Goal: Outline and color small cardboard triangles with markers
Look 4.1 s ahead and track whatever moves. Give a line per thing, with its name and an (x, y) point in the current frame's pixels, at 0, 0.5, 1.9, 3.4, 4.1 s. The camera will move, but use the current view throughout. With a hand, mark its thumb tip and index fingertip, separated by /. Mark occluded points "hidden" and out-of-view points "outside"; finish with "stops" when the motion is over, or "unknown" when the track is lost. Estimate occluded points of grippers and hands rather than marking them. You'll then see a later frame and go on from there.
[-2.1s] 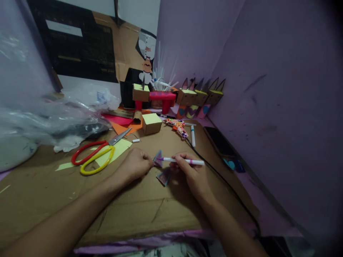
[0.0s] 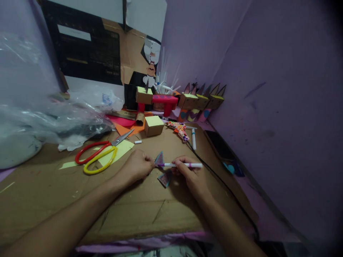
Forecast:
white marker with purple tip: (181, 165) (186, 159) (182, 161) (184, 162) (197, 159)
small colored cardboard triangle: (159, 161) (159, 161) (159, 162) (159, 161) (157, 149)
left hand: (154, 165)/(152, 172) (154, 165)/(152, 171) (153, 165)/(151, 171) (153, 165)/(152, 171) (153, 155)/(152, 162)
right hand: (175, 161)/(173, 166) (181, 155)/(178, 156) (176, 158)/(174, 160) (179, 159)/(176, 163) (188, 156)/(183, 153)

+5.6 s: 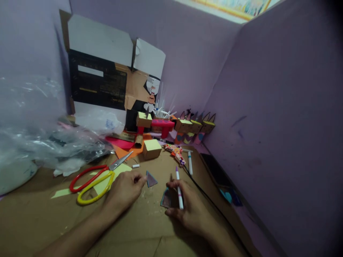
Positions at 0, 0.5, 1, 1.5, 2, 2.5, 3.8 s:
white marker with purple tip: (179, 188) (184, 184) (177, 176) (189, 193) (186, 193) (186, 193) (190, 195)
small colored cardboard triangle: (167, 199) (168, 193) (161, 184) (161, 190) stops
left hand: (146, 177)/(140, 188) (160, 188)/(157, 197) (158, 189)/(155, 201) (155, 197)/(155, 203) stops
right hand: (170, 212)/(171, 190) (171, 203)/(175, 184) (165, 193)/(169, 172) (187, 186)/(179, 189) (182, 189)/(176, 192) (182, 190)/(176, 193) (185, 192)/(184, 193)

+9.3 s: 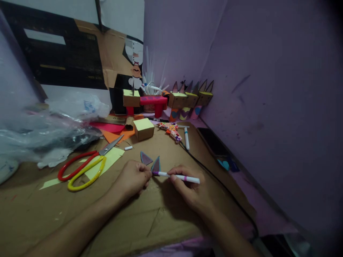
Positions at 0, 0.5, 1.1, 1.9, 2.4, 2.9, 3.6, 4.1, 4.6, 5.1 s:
white marker with purple tip: (177, 176) (179, 176) (183, 173) (181, 174) (179, 171) (179, 174) (184, 175) (183, 177) (194, 167) (174, 152)
small colored cardboard triangle: (156, 166) (156, 166) (156, 169) (156, 168) (157, 169) (156, 168) (157, 169) (157, 169) (143, 147) (154, 155)
left hand: (151, 173)/(150, 180) (151, 174)/(150, 180) (150, 174)/(151, 179) (151, 173)/(151, 179) (151, 174)/(151, 179) (150, 173)/(152, 179) (150, 174)/(151, 178) (150, 173)/(151, 179) (140, 155)/(140, 162) (149, 163)/(147, 174)
right hand: (173, 175)/(168, 177) (175, 175)/(170, 176) (177, 171)/(173, 173) (175, 172)/(170, 174) (175, 170)/(170, 171) (175, 172)/(171, 175) (178, 171)/(175, 177) (176, 174)/(173, 180) (186, 167)/(182, 159) (161, 157)/(166, 149)

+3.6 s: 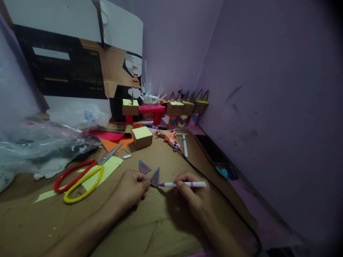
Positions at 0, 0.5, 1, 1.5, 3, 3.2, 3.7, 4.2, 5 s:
white marker with purple tip: (183, 184) (181, 186) (191, 176) (172, 161) (170, 152) (168, 155) (158, 159) (159, 160) (163, 157)
small colored cardboard triangle: (155, 178) (156, 178) (142, 155) (153, 164) (159, 153) stops
left hand: (149, 183)/(150, 187) (149, 182)/(149, 189) (138, 164)/(138, 171) (147, 172)/(146, 183) (143, 171)/(144, 160) (141, 173)/(143, 161) (136, 150)/(134, 141) unknown
right hand: (176, 180)/(173, 186) (174, 183)/(171, 189) (183, 175)/(180, 168) (159, 166)/(164, 158) (167, 174)/(164, 155) (166, 175)/(163, 159) (164, 174)/(158, 169) (167, 169)/(162, 171) (164, 160)/(160, 153)

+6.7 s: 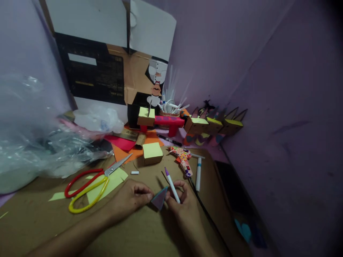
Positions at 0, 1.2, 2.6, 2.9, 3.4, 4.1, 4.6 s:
white marker with purple tip: (172, 186) (170, 209) (167, 209) (164, 216) (165, 214) (165, 210) (168, 208)
left hand: (154, 196)/(154, 203) (143, 204)/(144, 209) stops
right hand: (166, 193)/(173, 187) (176, 221)/(173, 215) (175, 215)/(171, 211) (169, 222)/(167, 218) (170, 220)/(168, 216) (169, 219)/(167, 214) (174, 214)/(171, 210)

